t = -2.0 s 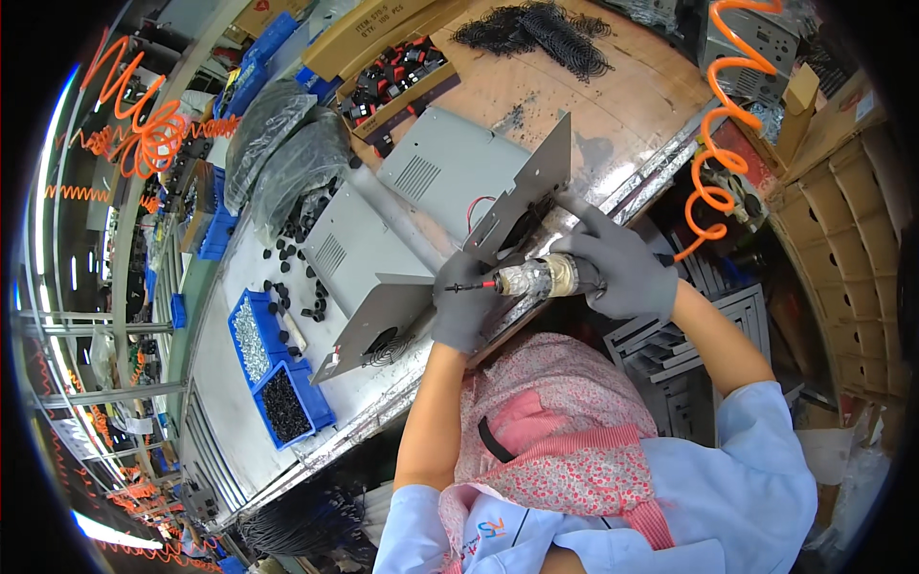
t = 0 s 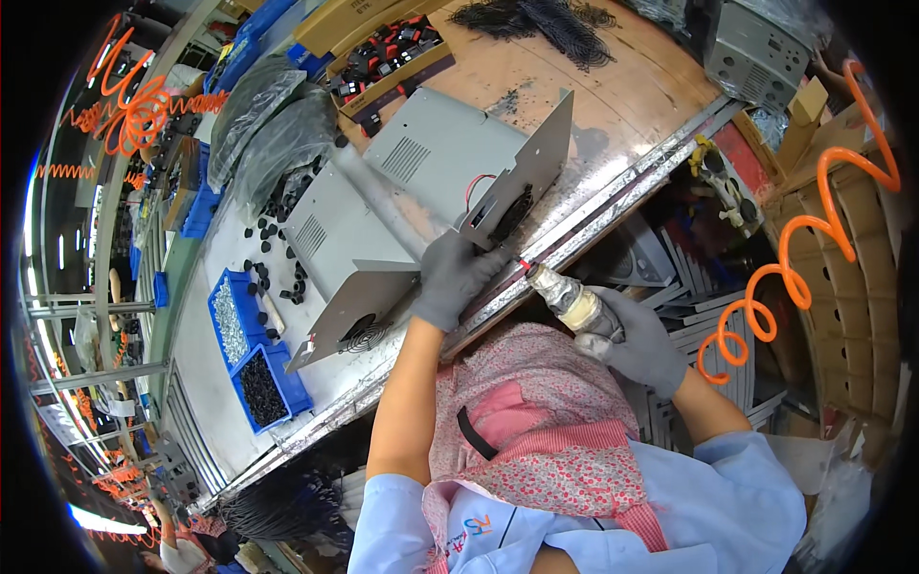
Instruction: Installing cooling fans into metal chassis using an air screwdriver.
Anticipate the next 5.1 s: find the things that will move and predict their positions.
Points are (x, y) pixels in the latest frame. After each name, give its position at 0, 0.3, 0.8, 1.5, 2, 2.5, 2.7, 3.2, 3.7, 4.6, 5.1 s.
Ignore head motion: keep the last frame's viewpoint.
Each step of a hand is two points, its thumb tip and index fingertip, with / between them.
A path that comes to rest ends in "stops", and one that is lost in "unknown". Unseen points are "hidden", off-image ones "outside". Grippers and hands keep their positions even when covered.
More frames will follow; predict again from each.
air screwdriver: (582, 309) (581, 316) (580, 327) (563, 341) (554, 349) (557, 349) (559, 348) (584, 319) (577, 309) (555, 344) (555, 347)
orange coiled air hose: (804, 244) (804, 238) (803, 212) (810, 250) (809, 255) (808, 251) (809, 254) (818, 250) (815, 240) (814, 243) (815, 248)
left hand: (511, 252)/(490, 241) (510, 252)/(490, 249) (505, 251)/(489, 236) (455, 284)/(472, 262) (447, 285)/(459, 260) (453, 289)/(469, 269) (456, 292)/(477, 268) (460, 245)/(478, 242) (475, 238)/(496, 242) (444, 276)/(468, 264) (453, 284)/(468, 262)
right hand: (579, 344)/(582, 290) (592, 327)/(574, 303) (609, 316)/(573, 321) (573, 364)/(560, 314) (565, 374)/(552, 322) (569, 373)/(553, 321) (569, 370)/(554, 320) (590, 336)/(587, 298) (590, 328)/(581, 283) (566, 369)/(557, 322) (565, 369)/(555, 322)

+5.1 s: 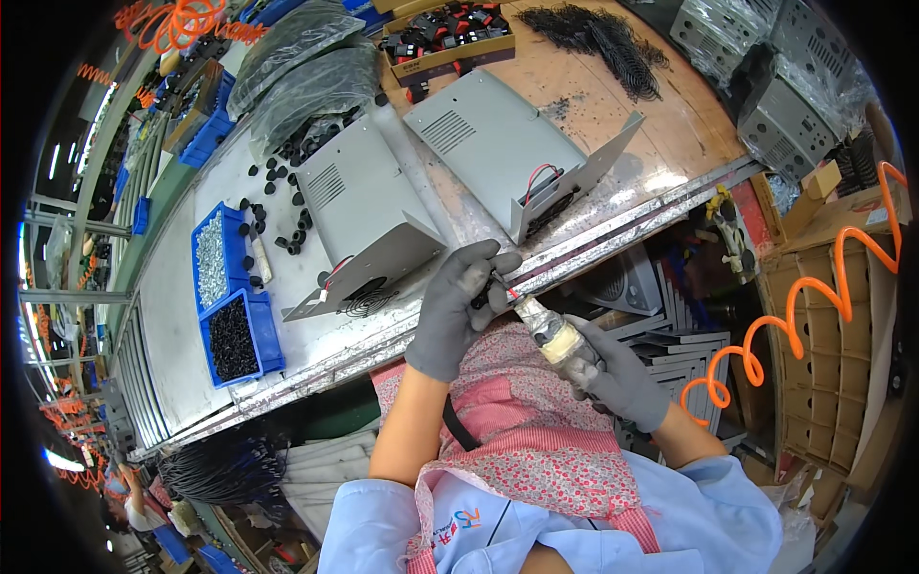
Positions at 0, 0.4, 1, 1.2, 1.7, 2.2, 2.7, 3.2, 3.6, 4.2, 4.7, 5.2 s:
air screwdriver: (563, 346) (598, 327) (616, 287) (617, 279) (638, 282) (642, 291) (631, 316) (544, 349) (515, 371) (500, 378) (494, 364) (496, 352)
black wire fan grille: (366, 300) (366, 300) (366, 300) (366, 300) (366, 300) (366, 300) (366, 300) (366, 300) (366, 300) (366, 300) (366, 300) (387, 307)
handful of black screws: (480, 297) hidden hidden hidden hidden hidden (481, 273) (441, 332) hidden hidden hidden hidden
orange coiled air hose: (810, 298) (816, 311) (821, 283) (827, 276) (838, 272) (833, 236) (835, 303) (787, 307) (770, 317) (766, 323) (755, 315) (763, 318)
left hand: (481, 263)/(493, 246) (468, 253)/(493, 236) (541, 243)/(523, 234) (543, 242)/(528, 229) (543, 237)/(530, 221) (544, 239)/(534, 218) (473, 238)/(493, 233) (422, 301)/(451, 286) (403, 313)/(431, 305) (389, 322)/(421, 323) (370, 324)/(370, 317) (387, 323)/(380, 322)
right hand: (572, 368)/(564, 323) (605, 349)/(605, 303) (622, 305)/(623, 269) (624, 297)/(624, 260) (639, 301)/(642, 257) (675, 275)/(631, 277) (641, 320)/(628, 292) (549, 374)/(543, 321) (523, 397)/(510, 337) (505, 401)/(496, 350) (498, 387)/(493, 334) (503, 377)/(496, 328)

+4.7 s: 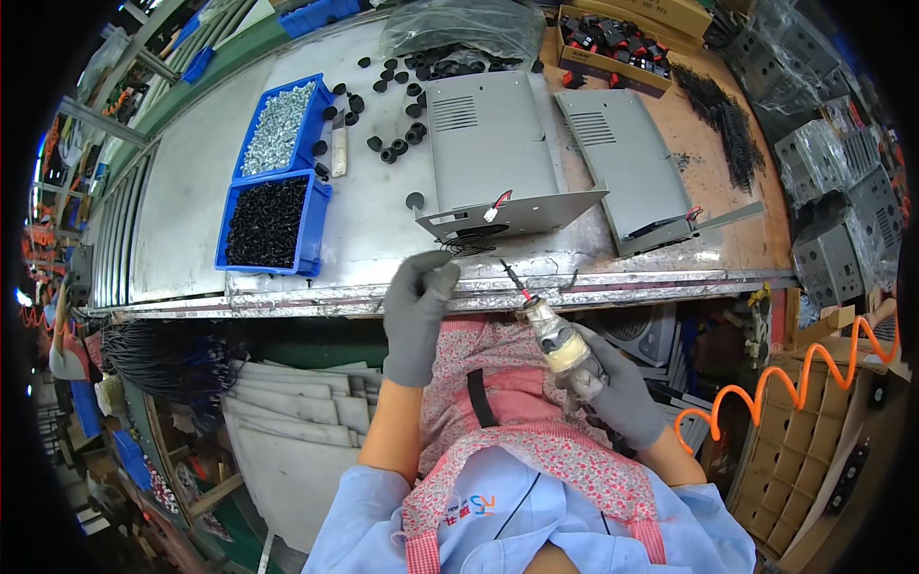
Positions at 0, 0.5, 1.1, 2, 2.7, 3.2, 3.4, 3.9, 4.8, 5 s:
air screwdriver: (569, 354) (572, 344) (568, 333) (601, 337) (609, 344) (602, 339) (598, 337) (594, 357) (540, 375) (537, 375)
grey metal chassis: (494, 159) (494, 159) (494, 159) (483, 178) (491, 191) (484, 182) stops
black wire fan grille: (471, 245) (481, 259) (480, 257) (520, 262) (520, 260) (521, 259) (521, 259) (514, 263) stops
orange coiled air hose: (793, 382) (796, 386) (792, 375) (807, 371) (808, 332) (802, 356) (798, 368) (794, 384) (773, 383) (773, 383)
left hand: (458, 268)/(447, 262) (464, 275)/(454, 270) (463, 269)/(457, 259) (530, 224)/(534, 227) (528, 246)/(528, 238) (519, 239)/(521, 233) (516, 237)/(518, 229) (399, 227)/(416, 216) (431, 306)/(443, 276) (433, 304)/(447, 280)
right hand: (572, 377)/(571, 326) (577, 370)/(575, 322) (570, 356)/(574, 309) (603, 359)/(613, 304) (606, 369)/(615, 312) (618, 350)/(605, 302) (615, 350)/(599, 297) (601, 373)/(597, 315) (546, 399)/(541, 334) (545, 401)/(539, 340)

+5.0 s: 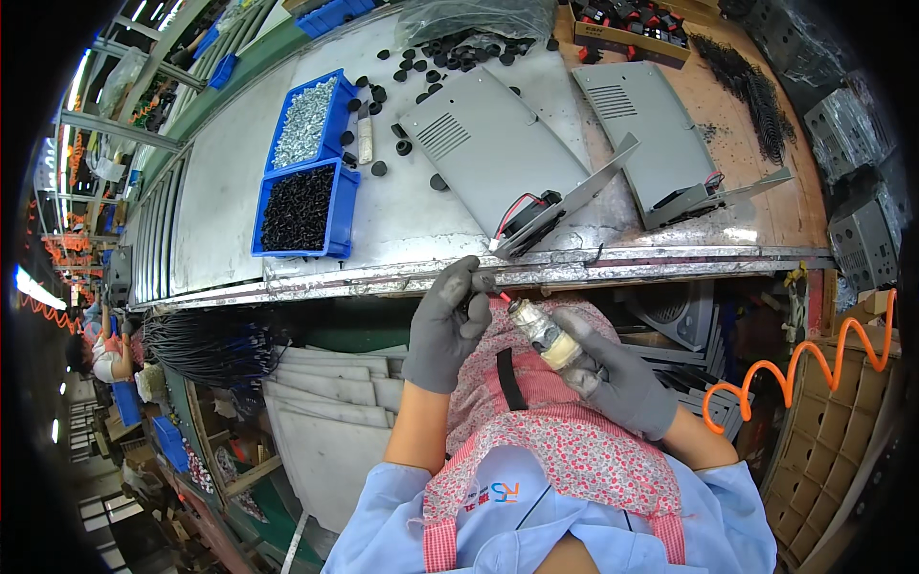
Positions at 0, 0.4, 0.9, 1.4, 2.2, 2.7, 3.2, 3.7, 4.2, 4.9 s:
air screwdriver: (560, 350) (554, 350) (560, 354) (593, 350) (578, 342) (569, 355) (581, 348) (565, 354) (569, 348) (557, 355)
left hand: (458, 279)/(472, 256) (455, 274)/(483, 271) (479, 273)/(488, 277) (513, 267)/(519, 204) (525, 260)/(515, 231) (526, 258)/(512, 230) (534, 254)/(515, 224) (534, 248)/(512, 222) (534, 248)/(514, 223) (432, 260)/(465, 246)
right hand: (567, 377)/(562, 314) (561, 377)/(555, 314) (566, 379)/(560, 315) (593, 377)/(597, 310) (583, 368)/(584, 302) (583, 361)/(562, 316) (589, 371)/(585, 309) (583, 364)/(570, 312) (582, 361)/(573, 306) (563, 382)/(562, 319)

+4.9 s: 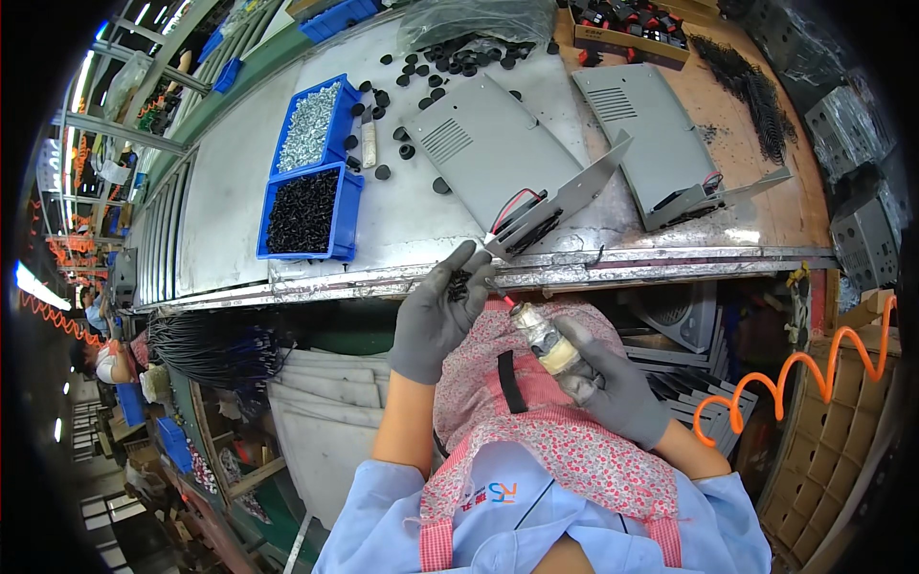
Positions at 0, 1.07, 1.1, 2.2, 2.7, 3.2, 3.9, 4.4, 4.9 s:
air screwdriver: (559, 356) (553, 358) (554, 358) (572, 338) (566, 329) (570, 344) (558, 354) (551, 356) (602, 331)
left hand: (435, 261)/(468, 248) (453, 264)/(483, 266) (454, 264)/(484, 266) (481, 250)/(496, 255) (481, 247)/(496, 258) (462, 276)/(487, 252) (463, 271)/(483, 251) (472, 270)/(484, 256) (451, 266)/(474, 259)
right hand: (564, 382)/(564, 320) (558, 383)/(557, 323) (558, 383)/(557, 322) (577, 357)/(577, 306) (566, 349)/(572, 293) (571, 368)/(575, 310) (562, 382)/(564, 321) (554, 382)/(554, 324) (603, 352)/(607, 300)

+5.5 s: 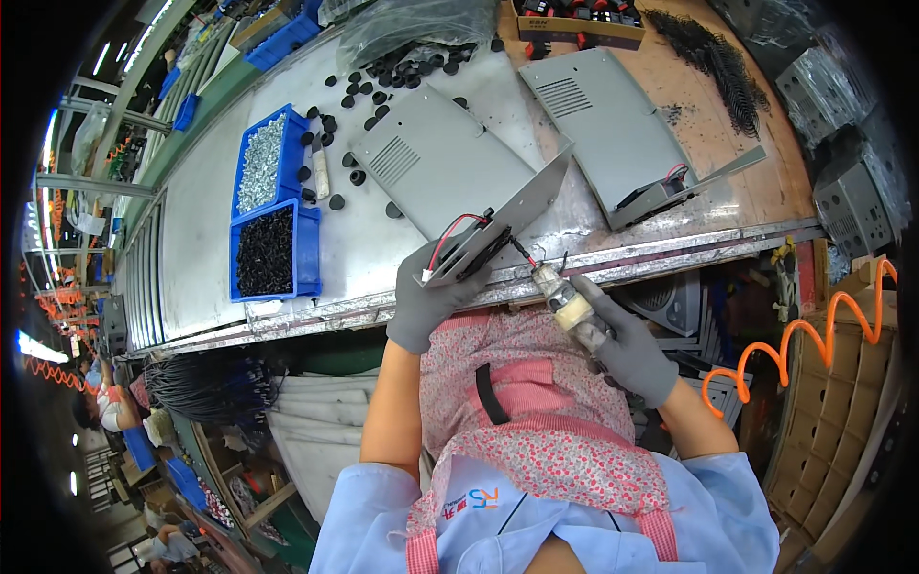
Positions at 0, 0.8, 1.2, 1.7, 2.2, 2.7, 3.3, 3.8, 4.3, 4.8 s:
air screwdriver: (576, 313) (580, 315) (581, 325) (644, 329) (788, 303) (818, 253) hidden hidden (776, 313) (776, 313)
grey metal chassis: (455, 181) (454, 180) (454, 183) (452, 179) (452, 179) (450, 174) (429, 167) (440, 163) (432, 165) (404, 171)
black cooling fan with red wire: (465, 235) (466, 233) (458, 240) (457, 243) (457, 246) (456, 250) (409, 238) (419, 235) (427, 234) (381, 256)
black and red switches: hidden hidden hidden hidden hidden hidden (602, 9) outside (466, 291) (438, 259)
orange coiled air hose: (804, 337) (813, 360) (844, 320) (885, 366) hidden hidden hidden hidden hidden hidden
left hand: (489, 274)/(472, 243) (495, 270)/(474, 242) (493, 272)/(482, 235) (347, 260)/(343, 240) (266, 238)/(251, 222) (476, 301)/(444, 253) (424, 264)/(393, 246) (435, 259)/(403, 239) (441, 264)/(406, 236) (416, 278)/(399, 226)
right hand: (581, 331)/(575, 280) (590, 339)/(584, 277) (602, 318)/(577, 281) (653, 346)/(653, 294) (790, 328)/(810, 296) (799, 263)/(803, 255) (615, 23)/outside outside (471, 280)/(447, 259) (425, 281)/(422, 238)

